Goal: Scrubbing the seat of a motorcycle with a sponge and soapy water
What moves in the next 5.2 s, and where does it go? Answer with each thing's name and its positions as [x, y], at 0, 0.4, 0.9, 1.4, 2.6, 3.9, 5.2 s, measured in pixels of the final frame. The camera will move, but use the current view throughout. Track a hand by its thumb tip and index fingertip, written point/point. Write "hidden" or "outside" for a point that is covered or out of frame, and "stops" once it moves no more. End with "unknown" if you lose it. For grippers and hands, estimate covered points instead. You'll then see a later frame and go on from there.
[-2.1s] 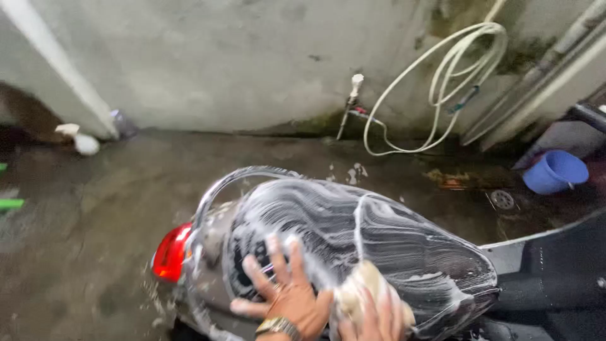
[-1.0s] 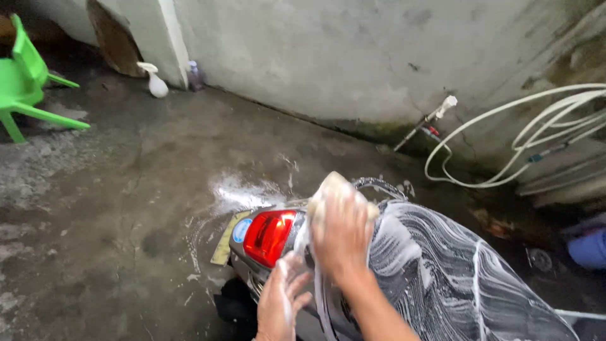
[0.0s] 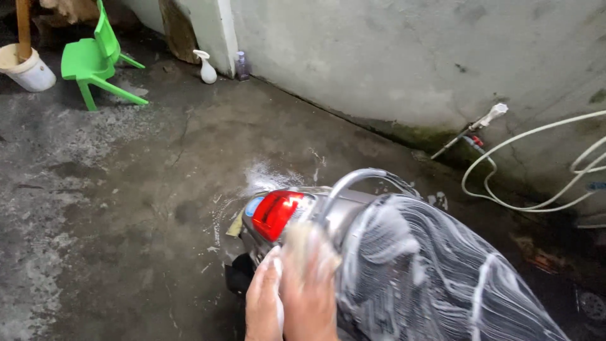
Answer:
soapy beige washing sponge: [309, 252] [301, 237] [296, 262] [280, 218] [252, 202] [272, 221] [282, 210]
left hand: [274, 263]/[279, 249] [292, 281]/[276, 255] [277, 249]/[267, 240] [267, 207]/[257, 195] [257, 190]/[262, 187] [291, 226]/[273, 208] [294, 223]/[296, 201]
right hand: [288, 267]/[297, 240] [283, 271]/[290, 234] [308, 273]/[305, 220] [320, 206]/[345, 167] [328, 208]/[336, 184] [324, 201]/[316, 183] [306, 306]/[316, 304]

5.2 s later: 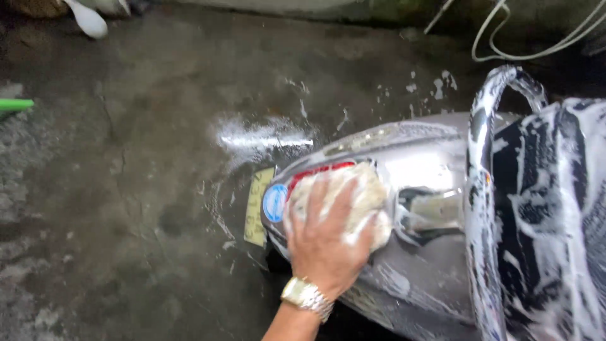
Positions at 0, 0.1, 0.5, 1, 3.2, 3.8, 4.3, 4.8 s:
soapy beige washing sponge: [343, 207] [333, 181] [315, 202] [265, 222] outside outside outside outside
left hand: [376, 222]/[358, 182] [366, 199]/[347, 162] [333, 205]/[315, 167] [254, 199]/[260, 187] outside outside outside unknown
right hand: [422, 311]/[430, 300] [387, 317]/[409, 301] [372, 246]/[442, 237] [380, 234]/[449, 235] outside outside outside outside

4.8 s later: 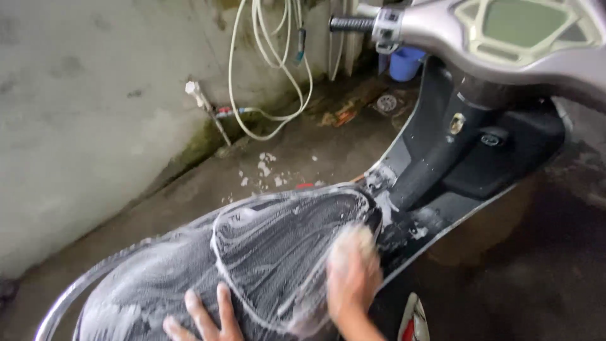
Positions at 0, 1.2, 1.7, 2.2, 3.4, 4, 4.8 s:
soapy beige washing sponge: [351, 254] [315, 186] [382, 223] [346, 245] outside outside outside
right hand: [338, 263]/[353, 241] [285, 185]/[299, 180] [371, 222]/[379, 217] [342, 250]/[350, 239] [274, 337]/[300, 319] outside outside/[282, 327]

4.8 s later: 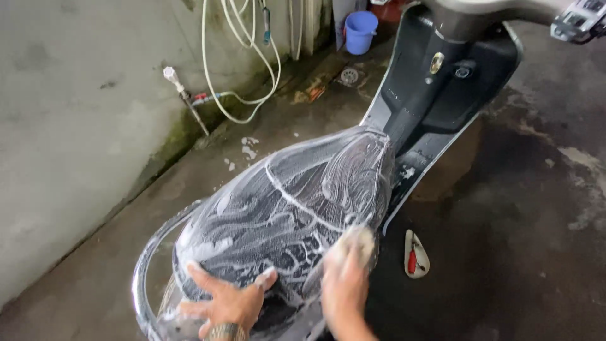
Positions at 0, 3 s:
soapy beige washing sponge: [350, 249] [382, 201]
left hand: [274, 265]/[199, 235] [316, 241]/[243, 265]
right hand: [337, 246]/[353, 228] [385, 186]/[382, 170]

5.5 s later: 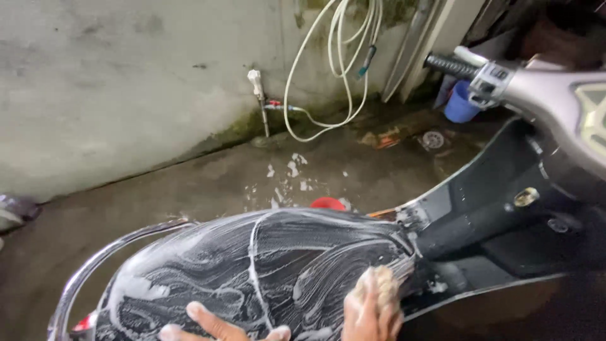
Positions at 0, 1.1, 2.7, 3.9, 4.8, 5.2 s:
soapy beige washing sponge: [376, 292] [357, 279] [320, 210] [364, 261] [359, 273] [272, 286]
right hand: [366, 284]/[378, 272] [350, 285]/[363, 268] [284, 208]/[286, 196] [375, 270]/[384, 250] [333, 286]/[349, 262] [246, 308]/[268, 270]

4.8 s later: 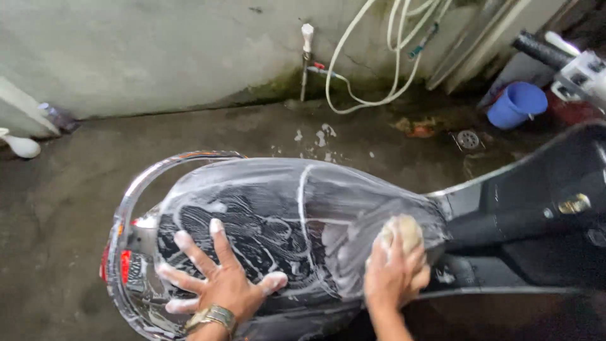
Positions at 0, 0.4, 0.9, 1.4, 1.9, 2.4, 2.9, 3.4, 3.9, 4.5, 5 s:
soapy beige washing sponge: [401, 242] [324, 233] [191, 236] [196, 234] [192, 189] [112, 254] [226, 155] [130, 283] [302, 291] [181, 266] [198, 289]
left hand: [285, 275]/[215, 227] [254, 261]/[217, 227] [223, 245]/[211, 210] [228, 243]/[209, 205] [202, 183]/[191, 167] [139, 248]/[115, 217] [225, 160]/[233, 154] [135, 282]/[107, 273] [307, 273]/[303, 276] [198, 258]/[150, 264] [215, 266]/[166, 274]
right hand: [374, 250]/[393, 232] [297, 247]/[320, 220] [213, 258]/[223, 213] [251, 275]/[303, 224] [253, 278]/[306, 227] [254, 286]/[304, 232] [260, 292]/[310, 235] [245, 277]/[280, 220] [309, 277]/[317, 220] [304, 284]/[312, 226] [300, 283]/[308, 231]

